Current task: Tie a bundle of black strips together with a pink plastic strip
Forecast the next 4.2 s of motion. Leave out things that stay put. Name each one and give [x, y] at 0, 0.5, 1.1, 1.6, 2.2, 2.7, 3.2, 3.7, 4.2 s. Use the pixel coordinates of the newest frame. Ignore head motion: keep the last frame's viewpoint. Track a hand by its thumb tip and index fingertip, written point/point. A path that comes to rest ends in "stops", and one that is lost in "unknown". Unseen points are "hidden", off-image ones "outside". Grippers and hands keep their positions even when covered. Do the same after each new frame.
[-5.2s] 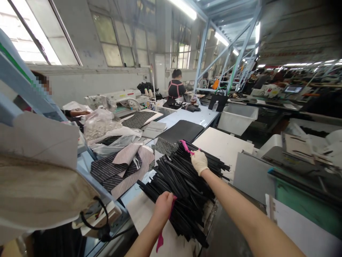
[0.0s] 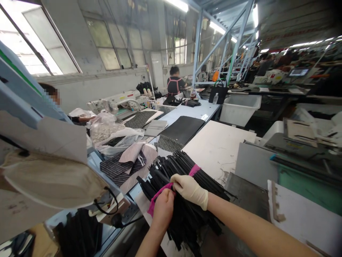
pink plastic strip: [168, 187] [168, 199] [172, 193] [170, 193] [170, 206] [168, 200] [169, 198] [168, 201] [172, 197]
left hand: [173, 191]/[175, 199] [166, 181]/[169, 188] [160, 173]/[161, 173] [169, 189]/[171, 195] [170, 188]/[176, 184] [172, 185]/[170, 191] [154, 212]/[159, 210] [156, 195]/[162, 200] [164, 204]/[161, 217]
right hand: [175, 185]/[173, 187] [172, 190]/[175, 194] [175, 178]/[172, 185] [172, 177]/[170, 185] [176, 186]/[168, 183] [178, 182]/[169, 180] [182, 177]/[174, 170] [190, 177]/[183, 169] [187, 178]/[189, 182]

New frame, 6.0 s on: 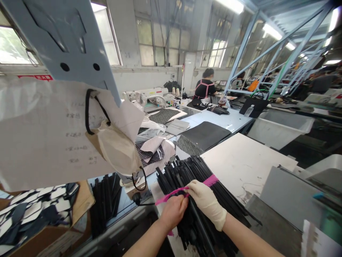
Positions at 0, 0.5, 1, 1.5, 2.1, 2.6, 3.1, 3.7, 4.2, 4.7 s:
pink plastic strip: [181, 191] [184, 187] [190, 186] [182, 193] [180, 202] [182, 204] [187, 190] [191, 188] [194, 187] [196, 190]
left hand: [186, 198]/[186, 207] [184, 196]/[180, 206] [189, 185]/[193, 182] [185, 202]/[187, 209] [188, 188]/[191, 185] [188, 191]/[190, 192] [189, 190]/[193, 192] [188, 190]/[191, 190] [191, 191]/[194, 192] [184, 192]/[187, 194]
right hand: [188, 188]/[186, 192] [189, 188]/[191, 195] [185, 189]/[188, 195] [189, 197]/[188, 197] [192, 189]/[188, 185] [192, 189]/[194, 192] [195, 188]/[195, 194] [194, 180]/[202, 195] [199, 178]/[204, 193] [209, 180]/[214, 197]

